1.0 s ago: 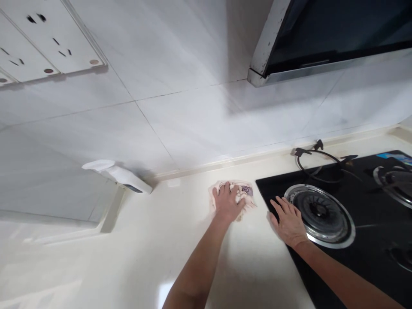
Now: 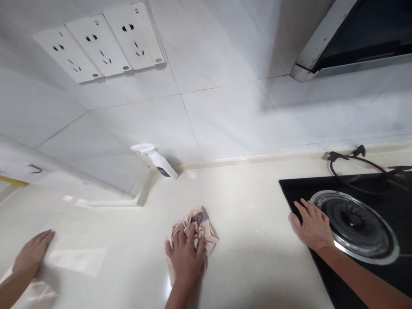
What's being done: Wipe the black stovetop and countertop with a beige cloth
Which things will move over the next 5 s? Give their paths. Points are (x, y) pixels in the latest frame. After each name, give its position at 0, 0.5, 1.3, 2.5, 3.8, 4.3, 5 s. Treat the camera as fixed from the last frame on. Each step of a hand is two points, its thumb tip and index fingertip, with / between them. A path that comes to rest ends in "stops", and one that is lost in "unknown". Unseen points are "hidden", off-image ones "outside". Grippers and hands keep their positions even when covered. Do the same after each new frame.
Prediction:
beige cloth with purple print: (192, 240) (240, 231) (194, 198) (206, 255) (178, 268) (208, 286) (184, 209)
left hand: (198, 237)/(194, 225) (252, 234)/(247, 218) (200, 194)/(194, 187) (214, 256)/(209, 241) (183, 264)/(176, 253) (215, 294)/(212, 273) (190, 205)/(182, 199)

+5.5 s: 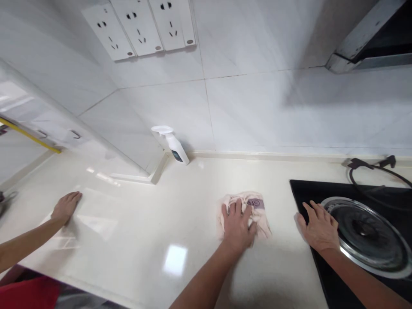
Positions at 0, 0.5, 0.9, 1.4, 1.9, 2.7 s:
beige cloth with purple print: (244, 217) (197, 247) (191, 230) (248, 247) (250, 251) (250, 251)
left hand: (255, 224)/(251, 207) (202, 249)/(199, 233) (197, 226)/(191, 216) (262, 257)/(257, 237) (193, 239)/(186, 228) (193, 237)/(184, 227)

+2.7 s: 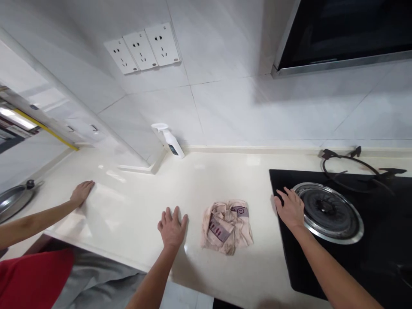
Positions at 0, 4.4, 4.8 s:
beige cloth with purple print: (227, 226) (299, 236) (296, 234)
left hand: (183, 217)/(176, 209) (201, 212)/(199, 203) (225, 217)/(227, 205)
right hand: (278, 197)/(279, 191) (291, 244)/(289, 229) (286, 241)/(284, 225)

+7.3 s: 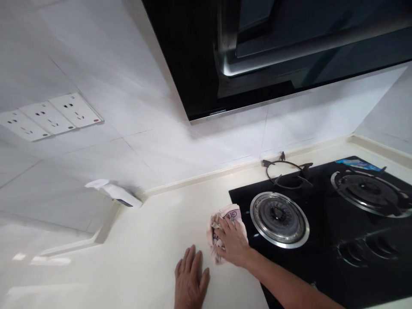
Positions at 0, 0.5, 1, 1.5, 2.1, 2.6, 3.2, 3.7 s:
beige cloth with purple print: (227, 233) (221, 216) (233, 268) (220, 225) (220, 229) stops
right hand: (215, 248)/(215, 230) (209, 226)/(211, 213) (229, 301)/(217, 283) (208, 238)/(208, 225) (233, 211)/(230, 203) (233, 211)/(231, 201) (233, 211)/(231, 201) (244, 226)/(242, 215)

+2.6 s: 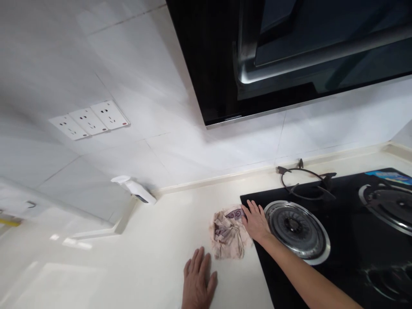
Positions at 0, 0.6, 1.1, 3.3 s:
beige cloth with purple print: (230, 233) (230, 233) (230, 233) (194, 220)
left hand: (209, 272)/(209, 255) (210, 273)/(210, 255) (210, 272)/(209, 256) (207, 223)/(202, 212)
right hand: (244, 216)/(242, 206) (244, 217)/(242, 206) (255, 233)/(254, 221) (261, 246)/(259, 232)

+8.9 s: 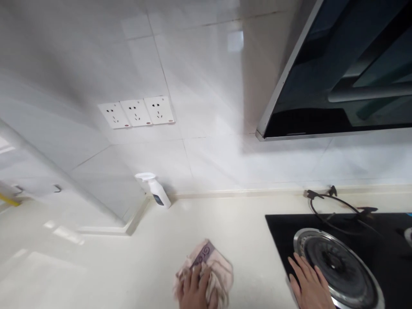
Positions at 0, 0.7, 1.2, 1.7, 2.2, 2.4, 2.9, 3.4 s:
beige cloth with purple print: (205, 275) (242, 218) (264, 288) (205, 280) (232, 220) (241, 217) (268, 286) (265, 279)
left hand: (206, 286)/(208, 269) (253, 225)/(249, 215) outside/(277, 303) (205, 287)/(207, 271) (238, 225)/(236, 216) (251, 222)/(247, 212) outside/(286, 306) (279, 302)/(277, 286)

